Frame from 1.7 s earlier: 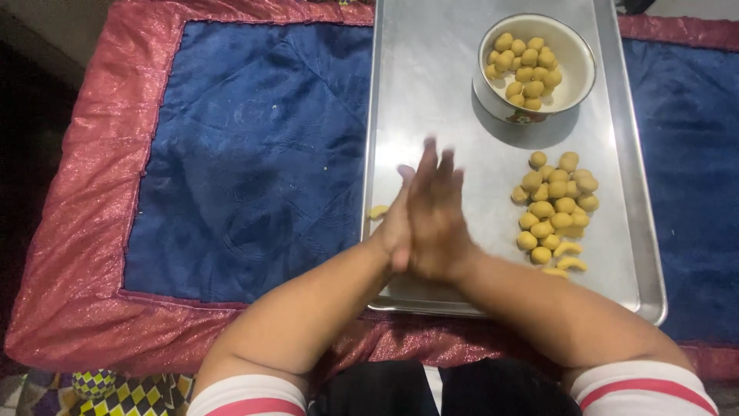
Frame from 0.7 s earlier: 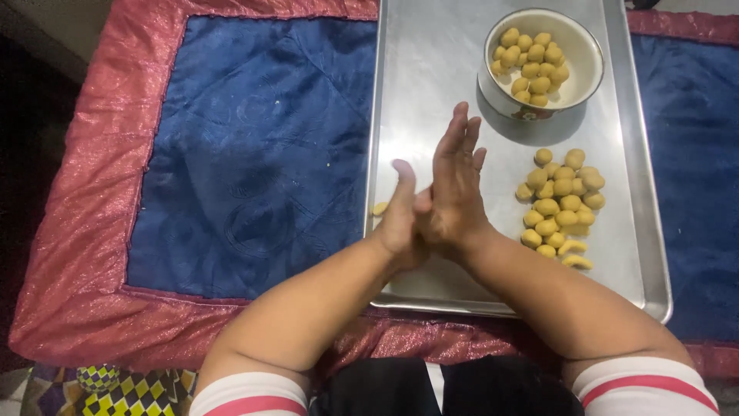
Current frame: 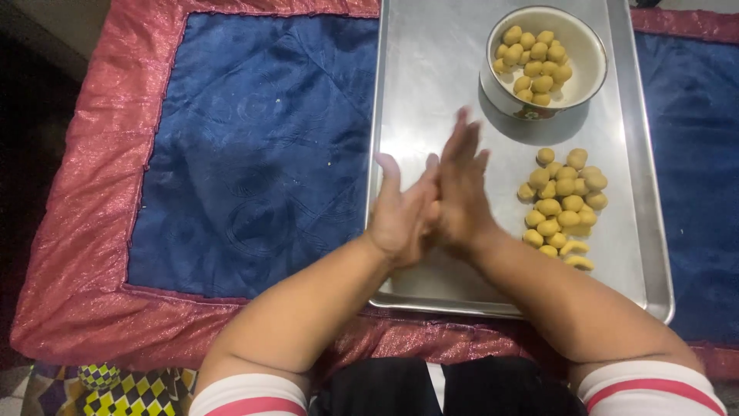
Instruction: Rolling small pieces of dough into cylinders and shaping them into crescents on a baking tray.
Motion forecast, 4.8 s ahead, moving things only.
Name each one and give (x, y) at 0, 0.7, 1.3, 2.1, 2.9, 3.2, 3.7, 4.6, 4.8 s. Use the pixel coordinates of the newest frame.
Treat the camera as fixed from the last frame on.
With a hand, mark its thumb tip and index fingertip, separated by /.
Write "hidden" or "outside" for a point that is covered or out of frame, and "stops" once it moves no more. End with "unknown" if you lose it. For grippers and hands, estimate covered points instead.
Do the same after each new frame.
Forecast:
yellow dough piece: hidden (430, 214) (425, 204) (420, 193) (417, 202) (417, 206) (424, 279) (443, 270) (445, 262)
left hand: (369, 159)/(437, 152) (388, 190)/(469, 129) (382, 156)/(455, 149) (378, 137)/(393, 120) (406, 153)/(395, 126) (364, 130)/(370, 112) (414, 140)/(405, 121) (377, 150)/(367, 156) (377, 145)/(369, 153)
right hand: (423, 216)/(458, 125) (415, 239)/(453, 134) (405, 285)/(434, 167) (426, 199)/(422, 184) (425, 189)/(416, 177) (427, 206)/(422, 188) (436, 288)/(431, 269) (455, 265)/(452, 262) (457, 260)/(453, 253)

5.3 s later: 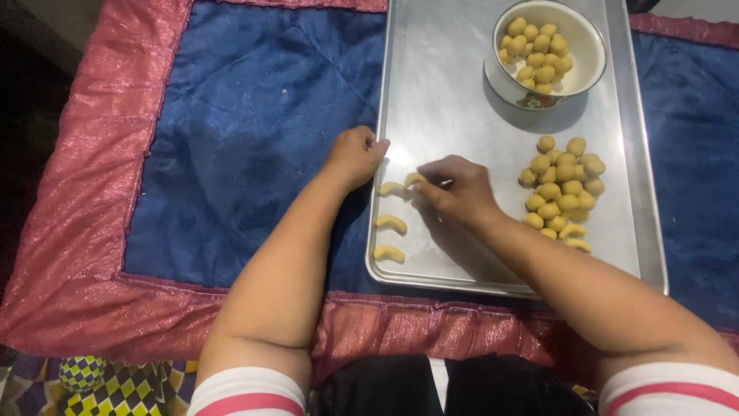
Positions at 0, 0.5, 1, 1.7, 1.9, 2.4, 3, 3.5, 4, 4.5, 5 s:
yellow dough piece: (413, 179) (391, 162) (392, 162) (397, 170) stops
left hand: (383, 143)/(374, 148) (385, 145)/(375, 152) (392, 174)/(373, 154) (395, 160)/(369, 135) (414, 170)/(394, 143) (396, 117)/(387, 116) (433, 139)/(485, 165) (438, 271)/(419, 157) (410, 144)/(466, 143) (434, 149)/(474, 153) (391, 132)/(467, 125)
right hand: (418, 184)/(423, 167) (399, 170)/(398, 154) (401, 170)/(398, 151) (468, 167)/(469, 143) (525, 193)/(524, 176) (546, 237)/(534, 212) (453, 190)/(461, 131) (426, 186)/(442, 127) (448, 184)/(499, 99) (409, 286)/(453, 171) (416, 213)/(451, 141)

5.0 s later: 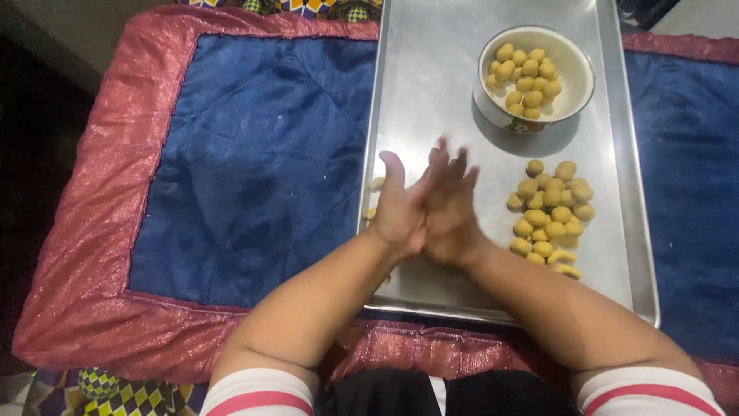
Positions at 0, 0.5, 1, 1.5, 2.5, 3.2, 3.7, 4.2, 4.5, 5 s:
yellow dough piece: hidden hidden hidden hidden hidden hidden hidden (435, 215) (420, 195) (416, 206)
left hand: (370, 150)/(448, 142) (392, 161)/(449, 163) (410, 179)/(461, 152) (379, 159)/(437, 154) (386, 166)/(444, 148) (403, 193)/(459, 156) (395, 186)/(447, 156) (383, 167)/(459, 159) (350, 149)/(416, 137) (409, 154)/(406, 127)
right hand: (399, 227)/(431, 157) (439, 170)/(481, 113) (412, 236)/(452, 142) (399, 298)/(423, 181) (441, 201)/(484, 118) (434, 229)/(469, 137) (431, 212)/(486, 131) (451, 213)/(472, 125) (411, 217)/(425, 172) (426, 209)/(418, 193)

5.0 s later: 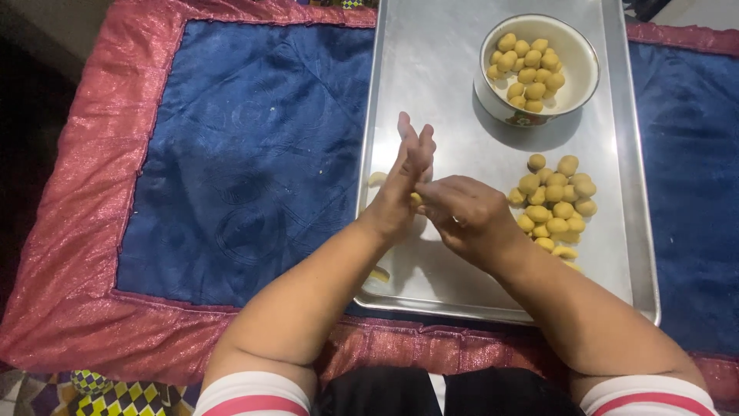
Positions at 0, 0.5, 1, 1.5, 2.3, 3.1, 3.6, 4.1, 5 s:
yellow dough piece: (416, 199) (425, 182) (434, 168) (438, 158) (412, 192) (431, 207) (432, 210) (432, 213) hidden
left hand: (408, 145)/(405, 116) (408, 146)/(393, 119) (333, 109)/(348, 92) (350, 102)/(365, 99) (382, 129)/(438, 145) (391, 144)/(452, 161) (424, 177)/(441, 153) (365, 146)/(456, 129) (387, 176)/(457, 149)
right hand: (426, 202)/(417, 186) (426, 200)/(414, 186) (432, 177)/(429, 159) (433, 171)/(431, 157) (423, 185)/(418, 167) (449, 180)/(438, 129) (392, 283)/(423, 160) (400, 203)/(435, 144) (402, 306)/(429, 172)

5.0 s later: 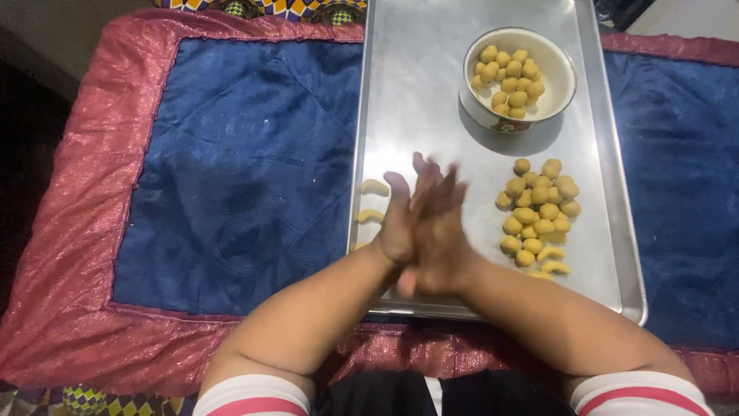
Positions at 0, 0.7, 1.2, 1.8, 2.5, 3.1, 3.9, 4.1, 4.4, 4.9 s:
yellow dough piece: hidden hidden (416, 202) (399, 180) (383, 160) (376, 156) (383, 157) stops
yellow dough crescent: (550, 252) (550, 252) (550, 252) (550, 252) (550, 252) (550, 252) (550, 252) (550, 252) (550, 252) (556, 269)
left hand: (380, 186)/(446, 159) (379, 179)/(443, 144) (340, 155)/(412, 147) (415, 156)/(406, 122) (321, 116)/(332, 112) (339, 120)/(340, 114) (367, 131)/(362, 117) (432, 164)/(431, 144) (514, 274)/(518, 249) (523, 293)/(524, 263)
right hand: (397, 310)/(419, 180) (406, 250)/(422, 164) (411, 228)/(415, 191) (421, 202)/(416, 190) (387, 168)/(391, 154) (379, 169)/(379, 146) (556, 267)/(558, 252) (565, 290)/(570, 254) (556, 297)/(567, 249) (544, 292)/(555, 265)

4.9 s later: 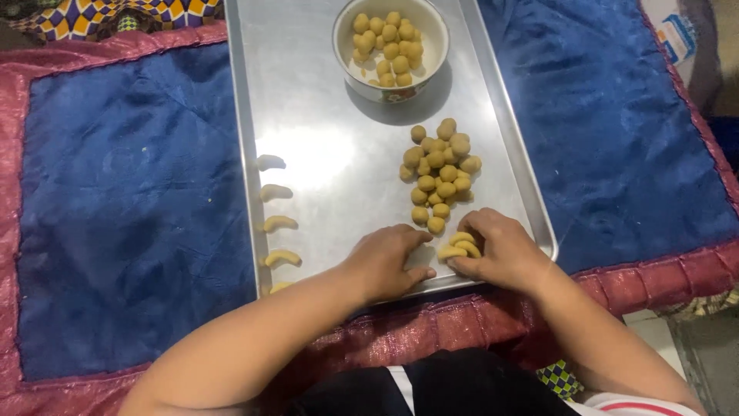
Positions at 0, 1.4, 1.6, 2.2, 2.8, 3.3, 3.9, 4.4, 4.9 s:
yellow dough crescent: (463, 237) (322, 203) (317, 196) (267, 131) (259, 135) stops
yellow dough crescent: (468, 246) (326, 212) (326, 212) (326, 212) (326, 212) (323, 211) (279, 107) (262, 103) (263, 106)
yellow dough crescent: (451, 252) (312, 222) stops
left hand: (428, 272)/(428, 240) (278, 192)/(271, 178) (284, 191)/(271, 171) (280, 199)/(272, 186) (276, 201)/(271, 188) (274, 198)/(272, 184) (276, 197)/(268, 178) (267, 190)/(266, 169) (250, 179)/(239, 142)
right hand: (455, 262)/(462, 232) (330, 207)/(330, 198) (323, 198)/(324, 191) (280, 134)/(278, 127) (297, 151)/(295, 138) (329, 224)/(325, 213) (291, 116)/(285, 102) (275, 111)/(268, 97) (282, 115)/(271, 96)

